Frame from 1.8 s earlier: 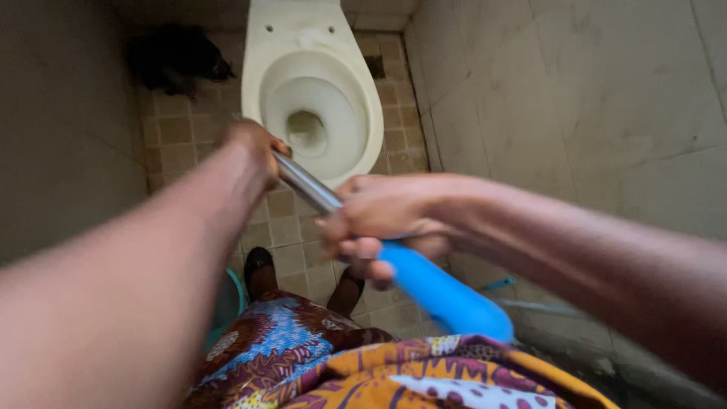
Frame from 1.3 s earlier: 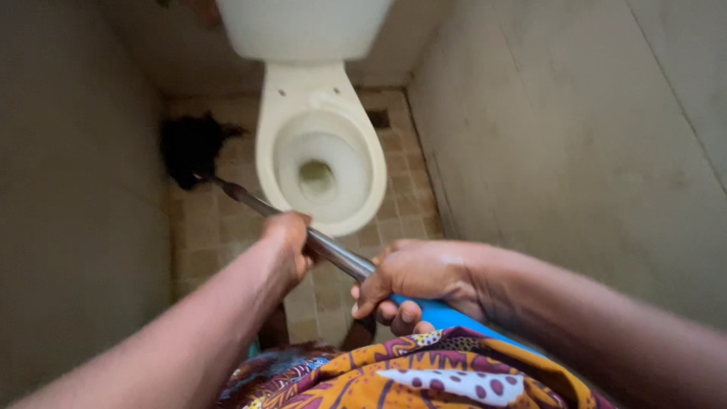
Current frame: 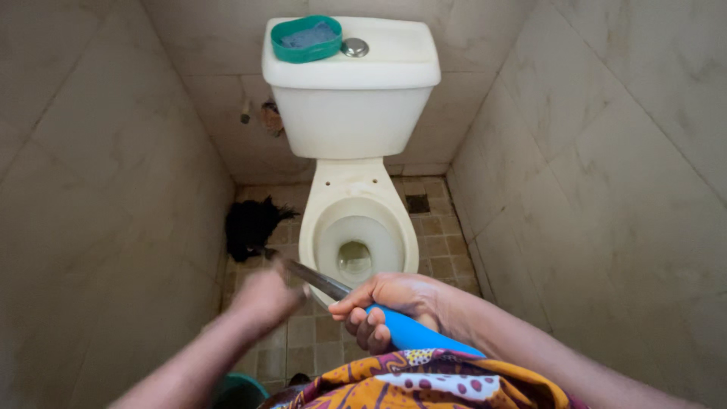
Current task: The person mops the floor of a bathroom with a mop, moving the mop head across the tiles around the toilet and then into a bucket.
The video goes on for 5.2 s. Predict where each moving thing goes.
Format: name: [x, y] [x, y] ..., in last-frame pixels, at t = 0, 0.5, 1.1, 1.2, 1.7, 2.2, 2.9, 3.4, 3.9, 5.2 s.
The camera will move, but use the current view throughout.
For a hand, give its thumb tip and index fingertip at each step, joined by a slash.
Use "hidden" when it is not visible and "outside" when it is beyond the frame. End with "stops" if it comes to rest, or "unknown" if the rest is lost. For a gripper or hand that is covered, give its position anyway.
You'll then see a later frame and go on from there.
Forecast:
mop with black head and blue grip: [307, 274] [306, 273] [302, 278] [303, 276] [303, 277] [313, 281] [316, 277] [323, 287] [314, 283] outside
left hand: [303, 291]/[284, 259] [272, 315]/[259, 285] [290, 282]/[272, 227] [291, 290]/[275, 233] [294, 287]/[278, 232] [341, 312]/[341, 245] [293, 273]/[320, 209] [330, 303]/[349, 274] [328, 289]/[330, 283] [352, 381]/[360, 368]
right hand: [335, 308]/[345, 313] [329, 299]/[335, 310] [334, 295]/[337, 313] [334, 294]/[337, 313] [334, 295]/[335, 312] [337, 292]/[342, 308] [340, 290]/[345, 305] [344, 305]/[347, 320] [349, 331]/[325, 301] outside

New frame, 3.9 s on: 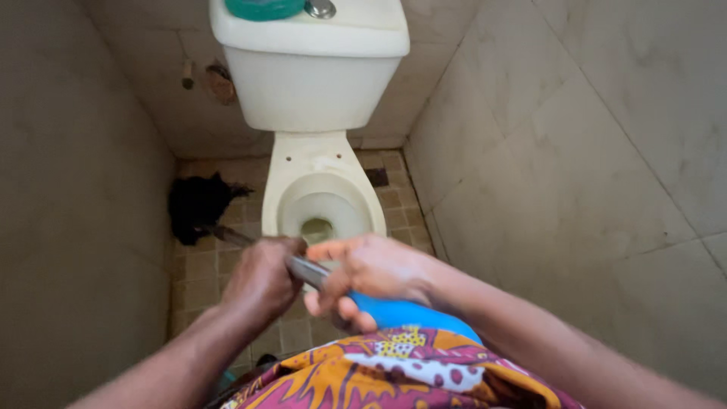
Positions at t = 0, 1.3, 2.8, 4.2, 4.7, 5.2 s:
mop with black head and blue grip: [284, 259] [305, 383] [377, 389] [312, 340] outside [300, 389]
left hand: [299, 265]/[301, 259] [326, 355]/[334, 341] [377, 358]/[374, 356] [325, 348]/[312, 326] outside [324, 397]/[316, 375]
right hand: [322, 305]/[296, 276] outside outside outside outside outside

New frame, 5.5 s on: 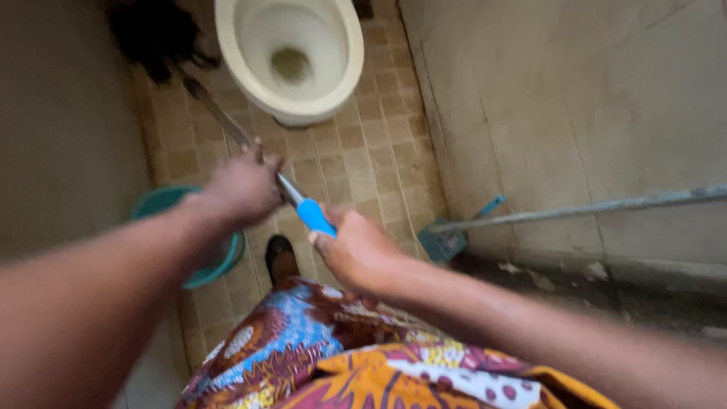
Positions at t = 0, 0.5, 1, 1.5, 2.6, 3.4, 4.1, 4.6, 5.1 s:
mop with black head and blue grip: [252, 150] [299, 203] [317, 270] [311, 167] [278, 178] [339, 248] [315, 209] [376, 255] [306, 161]
left hand: [289, 196]/[279, 163] [319, 260]/[323, 211] [353, 335]/[356, 310] [306, 226]/[318, 158] [320, 206]/[289, 168] [367, 250]/[379, 253] [384, 212]/[395, 222] [427, 280]/[432, 283] [323, 179]/[317, 160]
right hand: [309, 233]/[313, 211] [369, 309]/[371, 302] outside/[407, 375] [348, 246]/[352, 249] [324, 251]/[327, 257] [433, 392]/[423, 362] [380, 300]/[384, 303] outside/[504, 365] [349, 238]/[353, 244]

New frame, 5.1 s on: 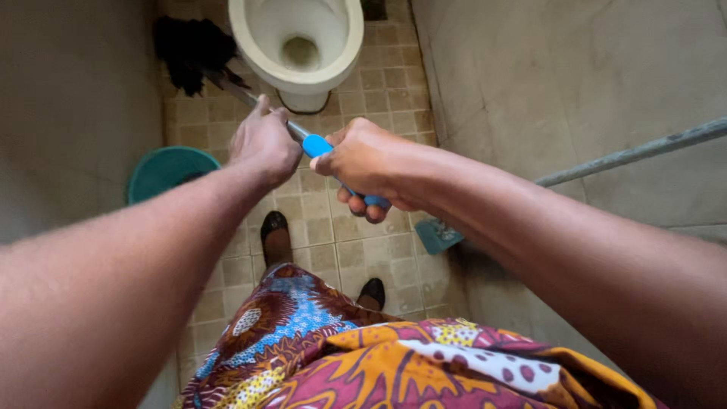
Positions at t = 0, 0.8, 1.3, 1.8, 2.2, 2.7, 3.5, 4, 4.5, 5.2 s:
mop with black head and blue grip: [273, 114] [327, 178] [305, 187] [414, 237] [323, 185] [410, 227] [446, 165] [477, 241] [453, 174] [476, 232]
left hand: [297, 141]/[290, 126] [353, 207]/[341, 187] [336, 221]/[318, 189] [437, 268]/[432, 259] [326, 198]/[325, 195] [423, 232]/[406, 238] [435, 186]/[438, 154] [480, 267]/[475, 251] [449, 206]/[440, 170] [466, 272]/[462, 251]
right hand: [316, 169]/[324, 179] [434, 264]/[423, 237] [441, 300]/[398, 235] outside/[596, 329] [402, 282]/[382, 254] [572, 321]/[523, 294] [472, 216]/[483, 215] [582, 349]/[582, 362] [499, 227]/[507, 248] [526, 341]/[516, 315]

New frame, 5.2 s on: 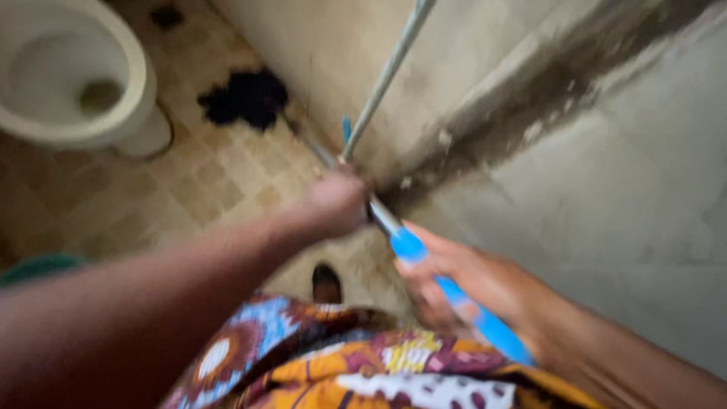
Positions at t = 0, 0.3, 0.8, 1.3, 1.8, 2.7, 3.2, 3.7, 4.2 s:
mop with black head and blue grip: [346, 176] [330, 149] [394, 183] [422, 183] [406, 214] [363, 119] [347, 143] [251, 80] [365, 171]
left hand: [371, 217]/[362, 198] [348, 179]/[344, 161] [444, 224]/[431, 210] [466, 220]/[449, 210] [451, 268]/[436, 249] [382, 181]/[373, 150] [367, 183]/[362, 174] [283, 112]/[275, 89] [380, 201]/[373, 191]
right hand: [411, 268]/[399, 244] [386, 200]/[391, 205] [555, 280]/[512, 263] [604, 310]/[551, 258] [564, 349]/[537, 310] [452, 204]/[430, 186] [449, 245]/[442, 223] [277, 114]/[282, 124] [473, 272]/[438, 241]

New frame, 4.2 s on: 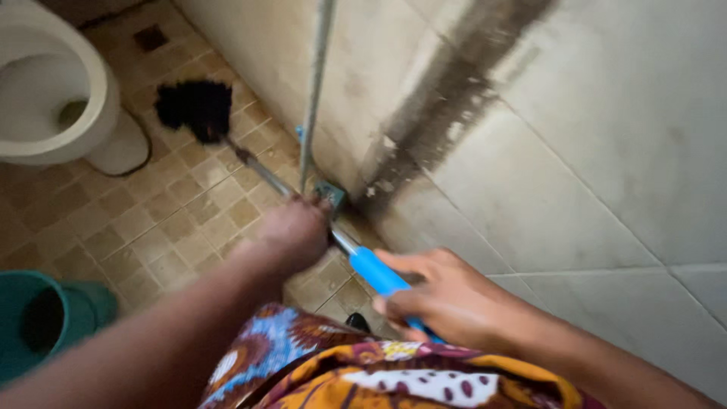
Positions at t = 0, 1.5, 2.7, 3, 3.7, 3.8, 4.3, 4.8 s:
mop with black head and blue grip: [301, 204] [82, 267] [306, 258] [246, 252] [44, 130] [52, 144] [73, 197] [83, 239]
teal plastic bucket: [45, 320] [45, 320] [45, 320] [45, 320] [45, 320] [45, 320] outside outside
left hand: [327, 233]/[323, 222] [157, 273]/[141, 254] [386, 278]/[370, 253] [301, 265]/[291, 255] [129, 161]/[110, 153] [137, 159]/[118, 158] [154, 196]/[139, 207] [162, 218]/[146, 236]
right hand: [386, 313]/[363, 278] [133, 328]/[135, 309] [570, 311]/[474, 247] [396, 296]/[354, 252] [99, 86]/[78, 46] [94, 82]/[75, 48] [133, 149]/[122, 123] [150, 160]/[131, 129]

